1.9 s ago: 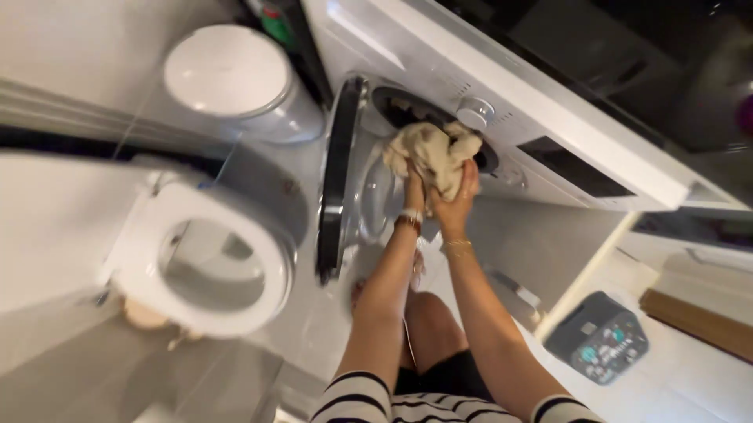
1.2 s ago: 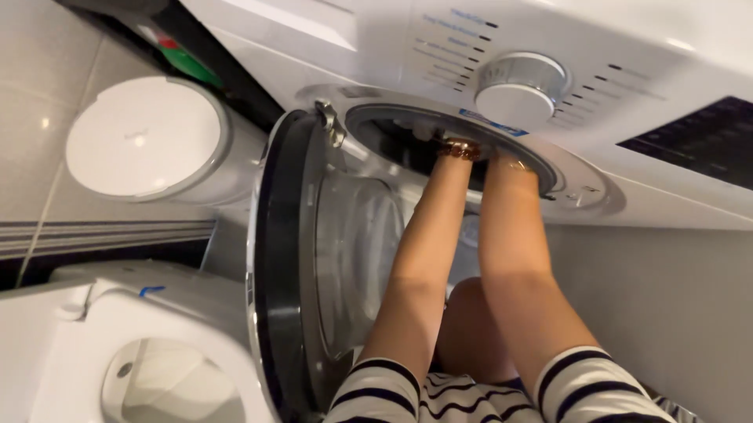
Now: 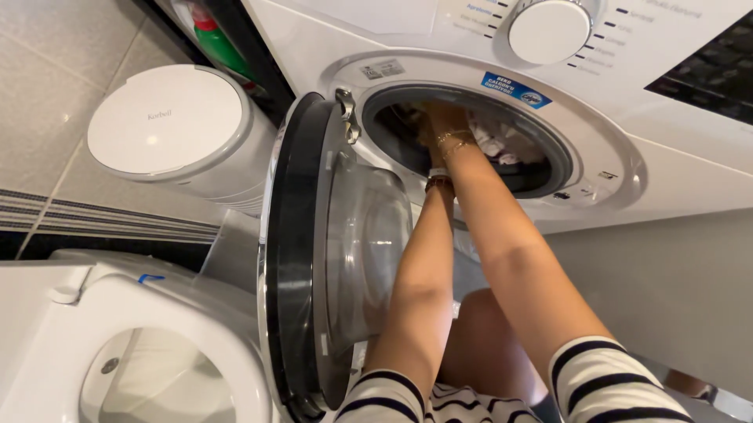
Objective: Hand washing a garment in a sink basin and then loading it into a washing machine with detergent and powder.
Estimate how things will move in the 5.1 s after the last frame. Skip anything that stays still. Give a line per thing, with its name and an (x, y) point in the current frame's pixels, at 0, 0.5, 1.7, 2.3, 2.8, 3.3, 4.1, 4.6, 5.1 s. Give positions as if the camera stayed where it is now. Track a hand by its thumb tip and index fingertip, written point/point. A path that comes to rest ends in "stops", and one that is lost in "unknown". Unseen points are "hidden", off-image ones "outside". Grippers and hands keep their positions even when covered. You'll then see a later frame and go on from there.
left hand: (408, 95)/(426, 89) (433, 123)/(438, 108) (479, 164)/(438, 144) unknown
right hand: (421, 95)/(426, 90) (421, 102)/(417, 87) (489, 193)/(510, 169) unknown

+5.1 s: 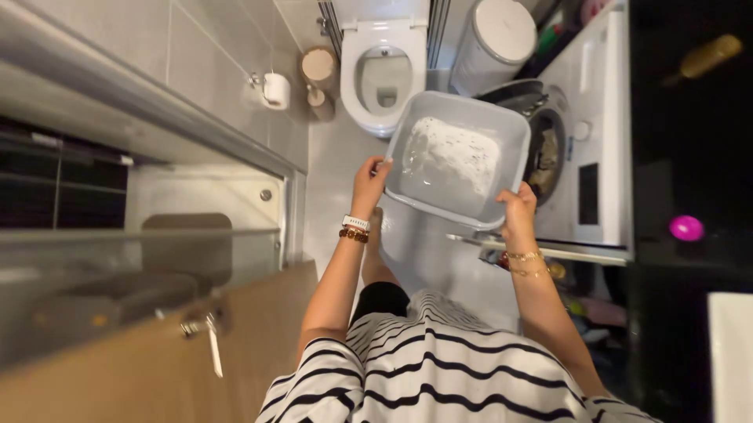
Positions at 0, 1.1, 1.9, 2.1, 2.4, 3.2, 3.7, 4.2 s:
grey plastic basin: (458, 159) (414, 82) (399, 48) (390, 47) (384, 45) (461, 20) (628, 209) outside
left hand: (390, 162)/(389, 163) (386, 133)/(382, 130) (402, 118)/(400, 130) (403, 116)/(402, 128) (406, 125)/(409, 120) (380, 35)/(375, 25) (534, 157)/(541, 143) (711, 333)/(718, 324)
right hand: (499, 196)/(504, 183) (440, 83)/(450, 82) (377, 39)/(391, 38) (364, 46)/(375, 45) (357, 50)/(367, 46) (485, 95)/(493, 90) (600, 281)/(610, 286) outside

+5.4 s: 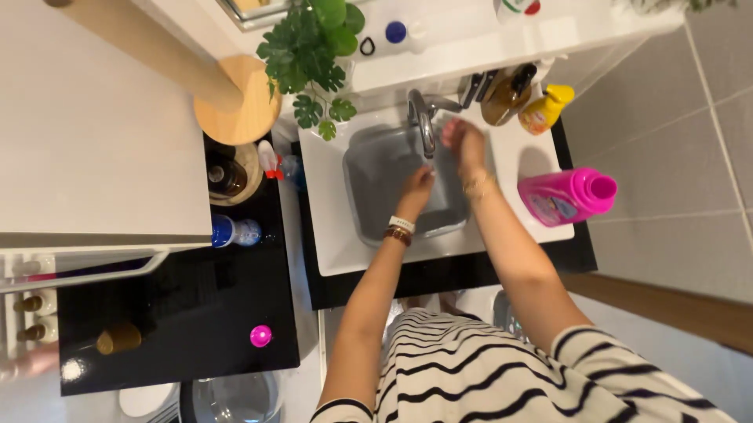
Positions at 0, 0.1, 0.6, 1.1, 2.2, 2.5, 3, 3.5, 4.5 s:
chrome faucet lever: (447, 105) (447, 105) (447, 105) (445, 96) (453, 86) stops
left hand: (433, 172)/(431, 165) (436, 166)/(438, 165) (421, 154)/(431, 151) (431, 164)/(430, 162) (419, 148)/(436, 147) (442, 155)/(454, 179) (439, 147)/(433, 136) (426, 140)/(440, 139) (445, 143)/(453, 145)
right hand: (461, 123)/(453, 118) (446, 147)/(441, 144) (443, 135)/(436, 144) (455, 89)/(450, 98) (417, 158)/(429, 151) (419, 162)/(418, 182) (441, 149)/(427, 159) (441, 153)/(434, 153) (448, 136)/(436, 145)

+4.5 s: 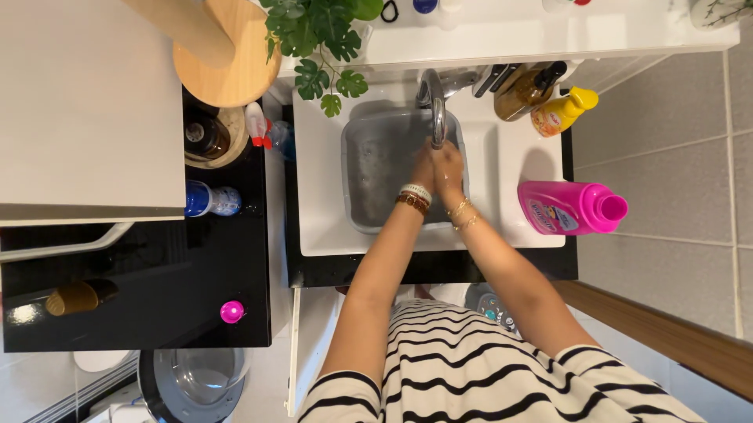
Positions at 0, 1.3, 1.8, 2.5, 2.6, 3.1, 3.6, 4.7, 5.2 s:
left hand: (439, 139)/(447, 142) (417, 134)/(423, 130) (444, 148)/(452, 174) (449, 173)/(450, 170) (429, 145)/(438, 145) (431, 145)/(427, 153) (407, 149)/(440, 155) (428, 139)/(442, 153) (439, 136)/(444, 146)
right hand: (444, 134)/(430, 142) (425, 140)/(414, 138) (417, 145)/(417, 161) (418, 154)/(409, 160) (422, 150)/(420, 146) (412, 154)/(417, 168) (419, 127)/(409, 131) (427, 140)/(421, 149) (443, 137)/(417, 152)

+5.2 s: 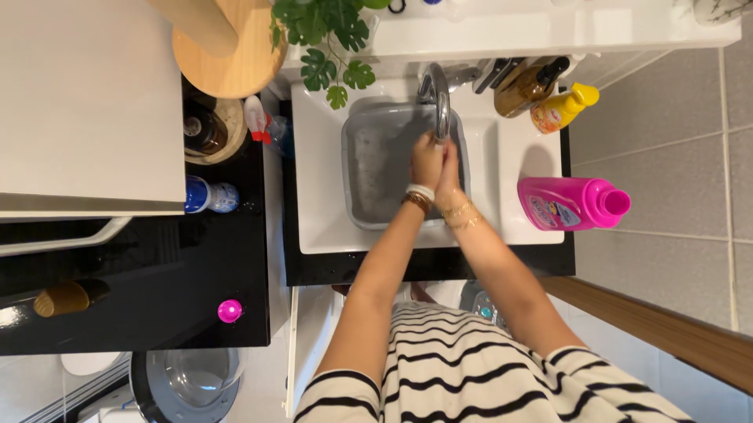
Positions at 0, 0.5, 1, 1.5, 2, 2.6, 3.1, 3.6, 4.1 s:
left hand: (442, 133)/(446, 143) (416, 140)/(424, 143) (399, 134)/(428, 142) (442, 160)/(445, 161) (415, 148)/(419, 147) (430, 158)/(415, 135) (430, 148)/(422, 129) (422, 134)/(437, 131) (446, 147)/(445, 181)
right hand: (446, 134)/(420, 148) (429, 142)/(424, 138) (412, 153)/(408, 147) (429, 145)/(418, 152) (430, 161)/(427, 158) (427, 159)/(417, 151) (434, 140)/(415, 142) (434, 144)/(424, 146) (419, 159)/(431, 185)

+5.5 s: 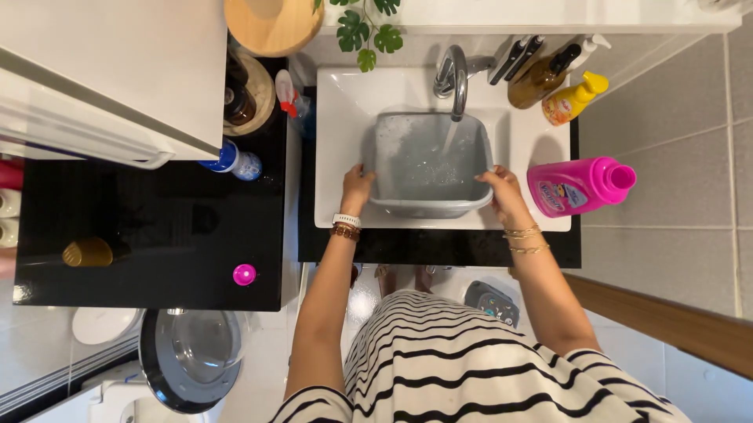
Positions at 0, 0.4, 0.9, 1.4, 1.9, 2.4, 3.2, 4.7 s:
grey plastic basin: (428, 165) (442, 174) (458, 173) (491, 166) (526, 153) (487, 195) (396, 179) (438, 167)
left hand: (373, 172)/(365, 163) (385, 182)/(385, 182) (401, 185)/(401, 187) (437, 194)/(438, 197) (473, 196)/(475, 196) (417, 219)/(418, 227) (344, 207)/(333, 221) (381, 179)/(380, 186)
right hand: (479, 175)/(486, 174) (492, 171)/(503, 172) (507, 159)/(516, 163) (514, 141)/(524, 143) (516, 143)/(527, 139) (549, 204)/(553, 208) (447, 191)/(456, 188) (489, 197)/(497, 189)

